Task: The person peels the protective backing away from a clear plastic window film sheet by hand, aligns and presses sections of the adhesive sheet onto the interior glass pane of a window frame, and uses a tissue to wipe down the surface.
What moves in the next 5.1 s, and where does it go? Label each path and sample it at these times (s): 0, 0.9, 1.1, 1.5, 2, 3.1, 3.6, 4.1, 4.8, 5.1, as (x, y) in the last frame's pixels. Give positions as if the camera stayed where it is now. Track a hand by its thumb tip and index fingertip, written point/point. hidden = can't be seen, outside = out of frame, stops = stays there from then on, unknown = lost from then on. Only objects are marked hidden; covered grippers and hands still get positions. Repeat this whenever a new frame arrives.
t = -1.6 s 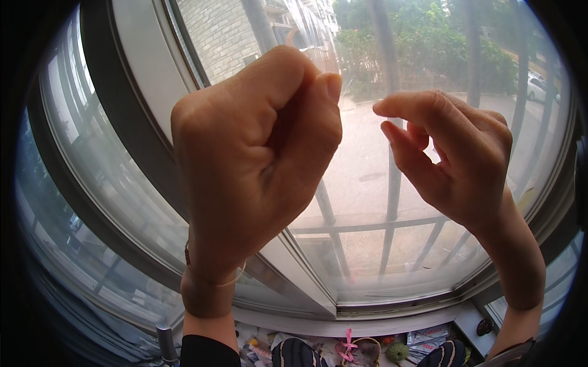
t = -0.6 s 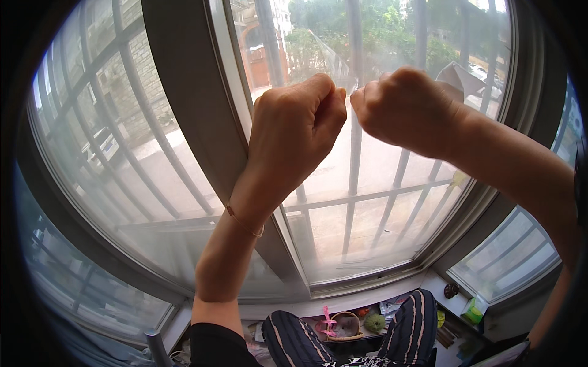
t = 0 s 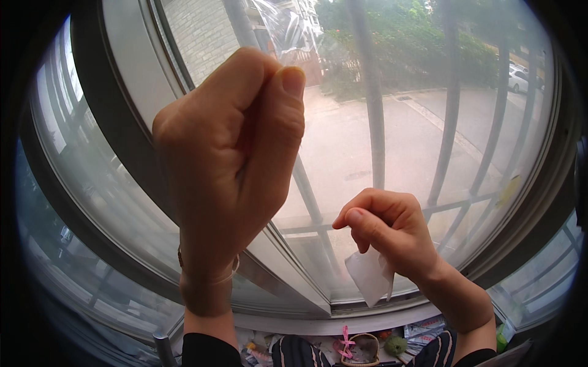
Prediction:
white tissue: (370, 275) (386, 211) (374, 224) (406, 230) (403, 221) (385, 196) (399, 198) (406, 208) (335, 198) (330, 196)
left hand: (303, 72)/(284, 112) (312, 99)/(290, 121) (321, 133)/(299, 144) (352, 173)/(328, 177) (350, 157)/(325, 164) (363, 69)/(334, 82) (342, 117)/(312, 125) (325, 103)/(296, 114) (299, 114)/(279, 123) (299, 129)/(281, 136)
right hand: (344, 212)/(332, 222) (313, 141)/(327, 142) (312, 150)/(330, 148) (336, 155)/(356, 154) (359, 160)/(382, 158) (336, 118)/(369, 130) (346, 122)/(377, 151) (345, 125)/(378, 152) (311, 160)/(333, 180) (298, 159)/(320, 179)

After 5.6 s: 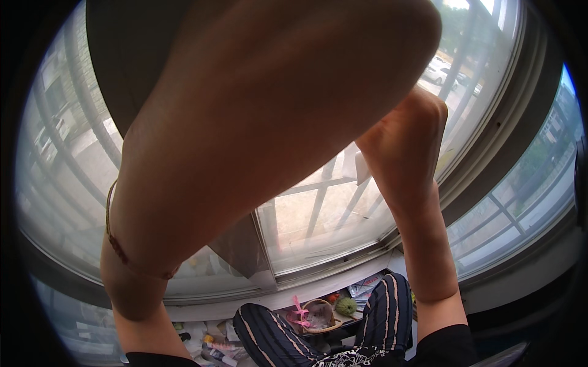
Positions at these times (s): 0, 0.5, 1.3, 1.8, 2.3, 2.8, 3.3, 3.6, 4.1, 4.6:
white tissue: (358, 165) (363, 154) (326, 149) (341, 147) hidden hidden hidden hidden (398, 230) (439, 249)
clear window film sheet: hidden hidden (286, 48) (295, 56) (314, 98) (342, 125) (354, 132) (355, 135) (359, 152) hidden
clear plastic backing strip: hidden hidden hidden (325, 99) (329, 119) (364, 131) (389, 147) (392, 148) (381, 165) (412, 170)
left hand: (380, 96)/(348, 95) (383, 63)/(350, 64) (281, 69)/(264, 78) (284, 82)/(267, 92) (323, 115)/(320, 118) (355, 140)/(352, 150) (361, 146)/(365, 169) (372, 150)/(368, 186) (376, 168)/(365, 202) (427, 217)/(417, 247)
right hand: (317, 113)/(336, 140) (330, 105)/(344, 130) (296, 83)/(306, 105) (327, 94)/(333, 112) (350, 95)/(352, 122) (381, 114)/(379, 137) (399, 137)/(395, 165) (406, 142)/(400, 170) (394, 159)/(373, 182) (412, 177)/(416, 206)

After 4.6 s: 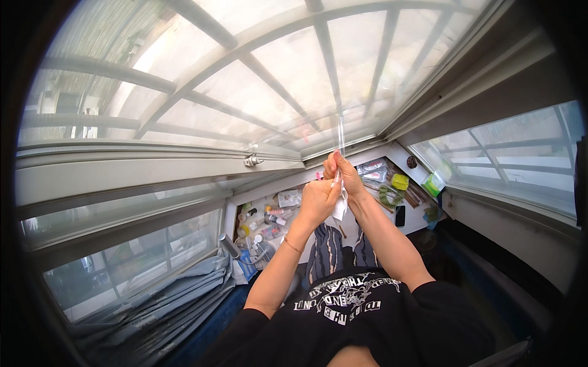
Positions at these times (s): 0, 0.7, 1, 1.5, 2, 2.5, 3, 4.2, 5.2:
white tissue: (340, 204) (360, 244) (368, 255) (364, 255) (373, 274) (393, 215) (420, 181) (415, 216) (336, 214)
clear plastic backing strip: (340, 142) (369, 169) (380, 156) (391, 154) (409, 154) (400, 152) (418, 140) (449, 145) (446, 117)
left hand: (339, 182)/(333, 196) (361, 223)/(349, 233) (361, 249)/(349, 257) (381, 153)/(356, 165) (399, 160)/(385, 182) (398, 162)/(386, 186) (399, 172)/(391, 196) (273, 158)/(274, 148) (277, 157)/(290, 172)
right hand: (337, 150)/(335, 172) (371, 194)/(360, 214) (379, 210)/(365, 229) (383, 212)/(369, 233) (372, 249)/(360, 265) (427, 178)/(391, 168) (442, 134)/(440, 144) (453, 175)/(450, 170) (335, 165)/(324, 165)

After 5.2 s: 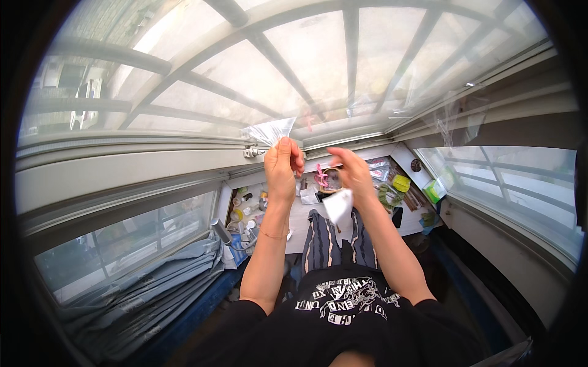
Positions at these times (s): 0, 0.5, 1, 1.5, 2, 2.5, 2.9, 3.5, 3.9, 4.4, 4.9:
white tissue: (338, 206) (320, 158) (348, 138) (350, 131) (357, 132) (356, 131) (355, 132) (351, 133) (367, 159) (429, 153) (431, 158)
clear window film sheet: (274, 130) (297, 125) (315, 124) (320, 118) (324, 119) (323, 118) (321, 119) (318, 120) (329, 123) (324, 121) (317, 124)
clear plastic backing strip: (455, 115) (455, 115) (455, 115) (455, 115) (455, 115) (455, 115) (455, 115) (455, 115) (455, 115) (443, 121) (450, 119)
left hand: (283, 136)/(294, 154) (314, 135)/(316, 148) (336, 130)/(334, 135) (334, 131)/(331, 143) (337, 133)/(334, 145) (339, 132)/(334, 146) (336, 133)/(331, 147) (330, 135)/(324, 148) (323, 131)/(318, 143) (300, 130)/(300, 142) (301, 136)/(301, 150)
right hand: (343, 153)/(330, 151) (322, 124)/(320, 126) (344, 117)/(345, 120) (353, 114)/(352, 119) (362, 113)/(358, 119) (359, 116)/(354, 122) (355, 115)/(350, 122) (347, 121)/(342, 129) (397, 137)/(376, 137) (468, 131)/(446, 120) (447, 131)/(440, 148)

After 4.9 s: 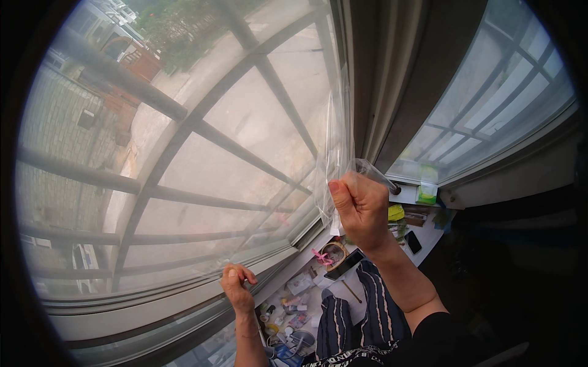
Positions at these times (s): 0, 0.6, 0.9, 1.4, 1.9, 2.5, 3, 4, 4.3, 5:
white tissue: (336, 223) (348, 238) (398, 241) (404, 248) (335, 226) (316, 169) (277, 298) (292, 299) (301, 301) (312, 304)
clear window film sheet: (239, 250) (239, 250) (243, 251) (241, 251) (243, 256) (237, 265) (226, 265) (227, 251) (229, 255) (183, 260)
clear plastic backing strip: (338, 156) (352, 163) (396, 140) (411, 121) (369, 125) stops
left hand: (230, 269)/(241, 278) (233, 267)/(243, 275) (235, 268)/(246, 277) (233, 275)/(243, 282) (235, 283)/(245, 293) (235, 293)/(248, 301) (256, 283)/(268, 288) (226, 262)/(243, 273) (239, 272)/(253, 285) (169, 259)/(198, 275)
right hand: (330, 181)/(343, 200) (351, 221)/(369, 232) (399, 233)/(411, 241) (454, 210)/(448, 181) (340, 199)/(328, 179) (328, 142)/(340, 104) (238, 264)/(238, 280) (262, 250)/(277, 268) (273, 254)/(289, 272) (281, 256)/(299, 273)

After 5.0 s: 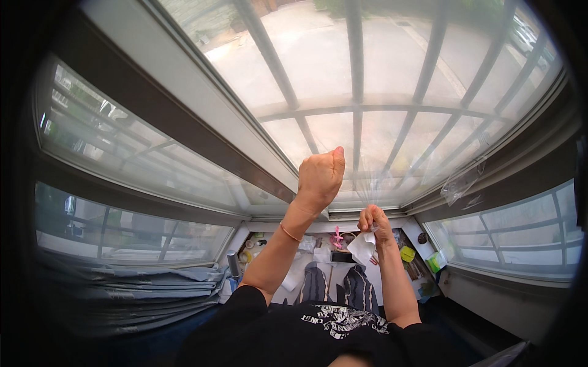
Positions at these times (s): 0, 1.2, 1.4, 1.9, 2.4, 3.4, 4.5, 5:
white tissue: (362, 249) (374, 252) (375, 255) (378, 265) (376, 281) (365, 291) (404, 231) (430, 298)
clear window film sheet: (345, 156) (332, 125) (334, 119) (350, 126) (351, 145) (347, 104) (360, 125) (358, 129)
clear plastic backing strip: (369, 188) (384, 189) (387, 185) (394, 194) (412, 208) (399, 242) (405, 227) (437, 271)
left hand: (341, 148)/(337, 172) (356, 147)/(337, 163) (359, 162)/(342, 171) (364, 175)/(345, 180) (365, 199)/(347, 197) (331, 66)/(312, 116) (335, 70)/(317, 108) (321, 70)/(310, 114)
right hand: (376, 205)/(371, 224) (387, 212)/(383, 231) (390, 215)/(386, 233) (394, 225)/(389, 243) (396, 254)/(388, 270) (380, 259)/(373, 273) (406, 227)/(410, 237) (441, 276)/(441, 283)

